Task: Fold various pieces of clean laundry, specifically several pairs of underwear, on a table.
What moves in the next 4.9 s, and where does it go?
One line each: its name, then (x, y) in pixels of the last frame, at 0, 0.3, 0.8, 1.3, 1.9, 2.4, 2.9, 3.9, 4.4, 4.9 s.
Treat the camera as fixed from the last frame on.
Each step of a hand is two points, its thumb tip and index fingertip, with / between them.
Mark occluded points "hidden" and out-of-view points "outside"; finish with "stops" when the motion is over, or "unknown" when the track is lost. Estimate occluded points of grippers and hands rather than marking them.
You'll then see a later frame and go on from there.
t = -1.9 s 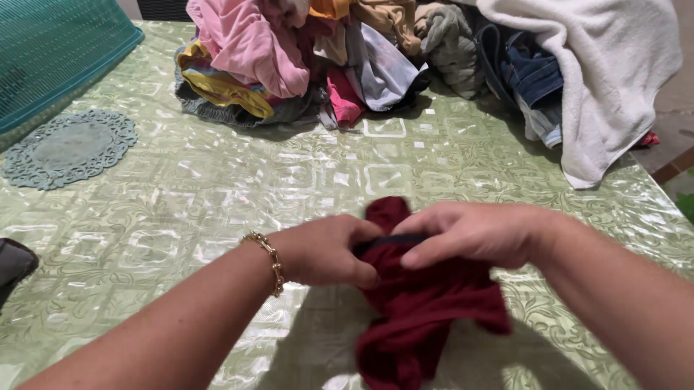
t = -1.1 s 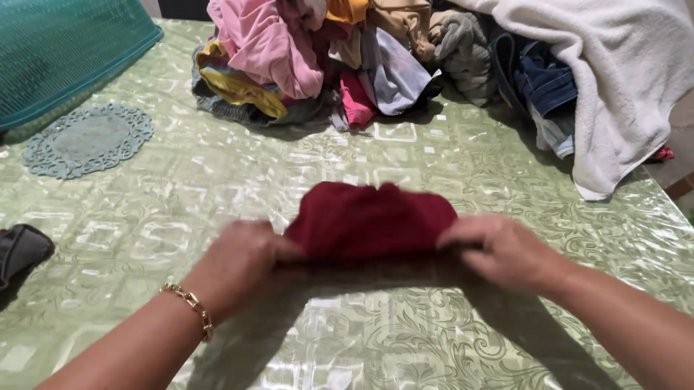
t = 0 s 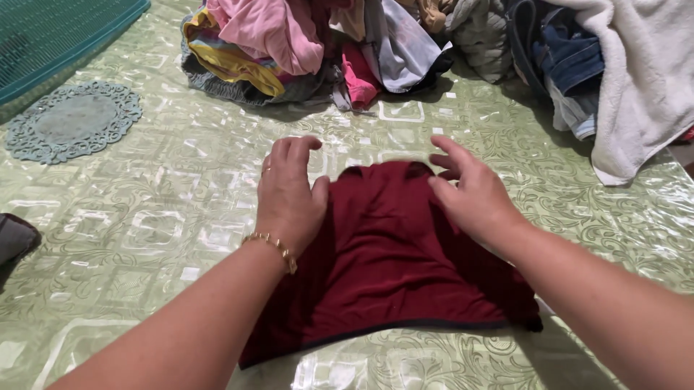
maroon briefs: (385, 258) (381, 243) (373, 239) (372, 239) (374, 236) (379, 235) (378, 225) (382, 231) (384, 228) (385, 219)
left hand: (322, 177)/(315, 146) (374, 329)/(370, 305) (370, 306)/(364, 274) (288, 277)/(295, 266) (346, 309)/(341, 275) (329, 261)/(322, 247) (330, 265)/(323, 261) (342, 248)/(337, 236) (356, 265)/(353, 251) (366, 256)/(363, 231)
right hand: (433, 179)/(434, 143) (429, 330)/(431, 292) (427, 259)/(422, 260) (443, 290)/(443, 263) (455, 287)/(438, 254) (440, 258)/(435, 241) (433, 267)/(438, 253) (433, 234)/(428, 227) (416, 267)/(417, 242) (412, 238)/(412, 224)

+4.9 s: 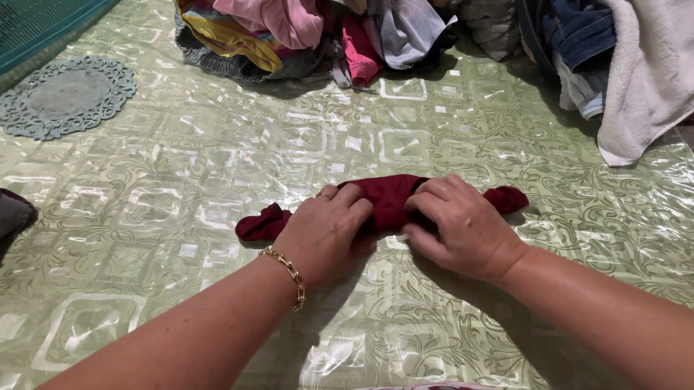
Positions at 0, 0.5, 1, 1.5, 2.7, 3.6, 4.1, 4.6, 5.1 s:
maroon briefs: (386, 204) (402, 265) (381, 249) (417, 245) (406, 249) (397, 237) (407, 176) (429, 204) (392, 184)
left hand: (367, 242)/(364, 217) (371, 219)/(369, 226) (302, 234)/(291, 233) (403, 227)/(406, 224) (370, 265)/(399, 198) (394, 181)/(372, 169) (412, 156)/(384, 153) (426, 172)/(429, 176) (363, 156)/(389, 156)
right hand: (414, 223)/(414, 209) (409, 217)/(410, 250) (373, 226)/(409, 231) (406, 230)/(403, 227) (411, 207)/(393, 196) (398, 253)/(383, 213) (419, 178)/(406, 177) (459, 153)/(424, 168) (380, 200)/(396, 153)

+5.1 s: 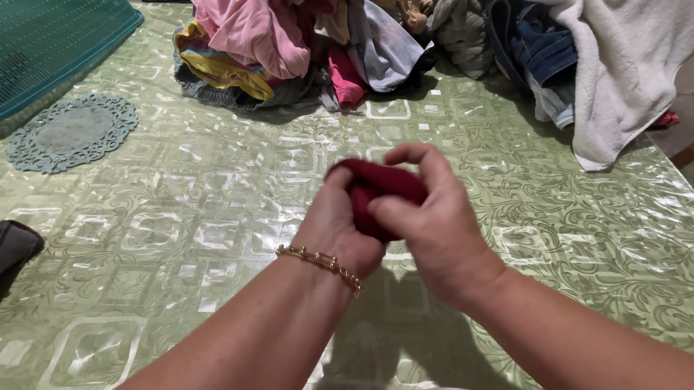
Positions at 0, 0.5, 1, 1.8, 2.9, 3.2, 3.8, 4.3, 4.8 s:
maroon briefs: (380, 193) (415, 188) (373, 188) (388, 186) (358, 206) (383, 194) (377, 179) (295, 183) (212, 207)
left hand: (353, 169)/(378, 168) (419, 206)/(416, 190) (340, 165)/(361, 161) (365, 180)/(375, 179) (324, 174)/(338, 179) (350, 143)/(354, 153) (323, 196)/(320, 189) (186, 191)/(216, 189) (24, 259)/(39, 266)
right hand: (367, 208)/(381, 163) (437, 155)/(411, 165) (379, 205)/(385, 173) (414, 167)/(393, 174) (347, 245)/(351, 233) (391, 171)/(374, 179) (394, 122)/(407, 138) (286, 171)/(287, 152) (157, 182)/(143, 186)

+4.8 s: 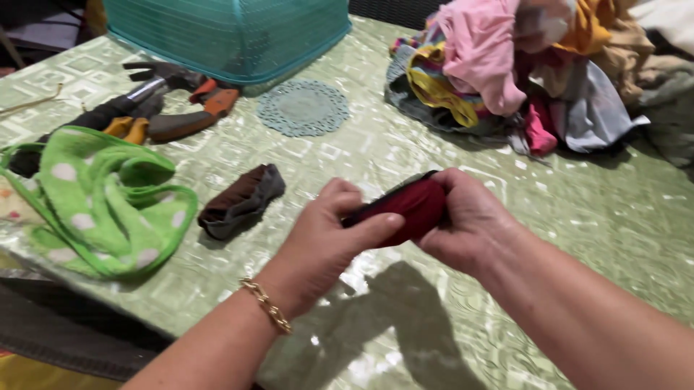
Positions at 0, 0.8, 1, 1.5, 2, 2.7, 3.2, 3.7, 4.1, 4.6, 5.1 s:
maroon briefs: (403, 209) (273, 183) (237, 217) (237, 217) (237, 217) (237, 217) (237, 217) (237, 217) (237, 217) hidden hidden
pile of mixed colorful laundry: (515, 74) (515, 74) (515, 74) (515, 74) (516, 79) (517, 89) (561, 120) (572, 115) (614, 151) (692, 202) outside
left hand: (391, 224)/(376, 229) (277, 218)/(284, 199) (336, 201)/(343, 175) (488, 141)/(475, 128) (482, 122)/(473, 110) (518, 181)/(516, 156) (534, 165)/(508, 157) (577, 173)/(523, 151) outside/(645, 230) outside outside
right hand: (427, 184)/(411, 183) (306, 175)/(299, 170) (356, 158)/(352, 153) (498, 130)/(493, 136) (490, 97)/(482, 108) (534, 143)/(529, 145) (627, 215)/(620, 211) (604, 196)/(610, 182) outside outside outside

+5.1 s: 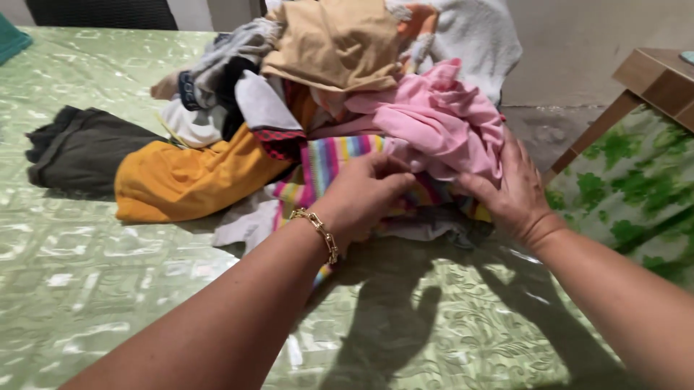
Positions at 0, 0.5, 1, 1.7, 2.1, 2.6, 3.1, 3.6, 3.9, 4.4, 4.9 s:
pile of mixed colorful laundry: (309, 130) (325, 143) (342, 145) (346, 154) (347, 161) (370, 171) (391, 189) (408, 183) (432, 193) (457, 192) (392, 146)
gray boxer briefs with navy waistband: (217, 63) (217, 63) (217, 63) (217, 63) (217, 63) (217, 63) (217, 63) (217, 63) (217, 63) (280, 93) (169, 207)
left hand: (413, 181)/(414, 179) (273, 145)/(259, 130) (291, 202)/(256, 151) (290, 244)/(263, 169) (304, 235)/(233, 162) (333, 205)/(291, 148) (361, 213)/(328, 176) (354, 214)/(320, 170) (339, 213)/(331, 187) (323, 201)/(320, 182) (191, 197)/(216, 198)
right hand: (467, 180)/(496, 123) (297, 192)/(306, 124) (363, 229)/(362, 202) (424, 126)/(440, 116) (427, 85)/(419, 102) (458, 136)/(442, 157) (516, 189)/(488, 209) (542, 187)/(545, 184) (547, 179)/(574, 161) (371, 140)/(395, 108) (200, 272)/(200, 273)

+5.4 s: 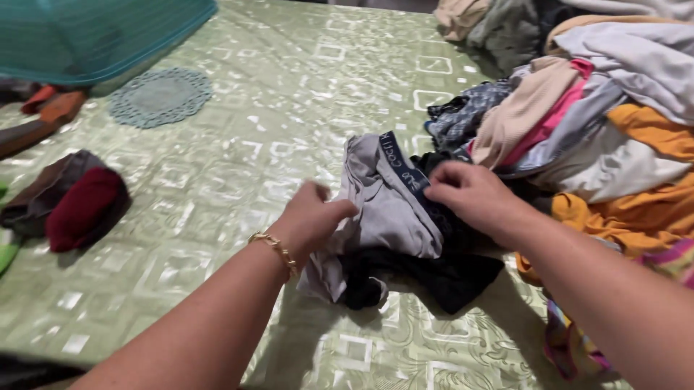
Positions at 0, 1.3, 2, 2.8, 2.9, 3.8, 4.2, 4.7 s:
gray boxer briefs with navy waistband: (374, 211) (289, 214) (282, 205) (260, 179) (262, 159) (262, 143) (270, 149) (272, 165)
left hand: (350, 208)/(334, 198) (350, 194)/(343, 190) (296, 213)/(323, 190) (192, 205)/(212, 165) (200, 181)/(211, 150) (208, 197)/(205, 157) (193, 193)/(212, 178) (223, 212)/(227, 207)
right hand: (429, 198)/(435, 194) (411, 151)/(420, 141) (361, 135)/(344, 134) (333, 195)/(351, 179) (344, 179)/(361, 157) (364, 182)/(369, 149) (397, 197)/(386, 186) (386, 194)/(381, 189)

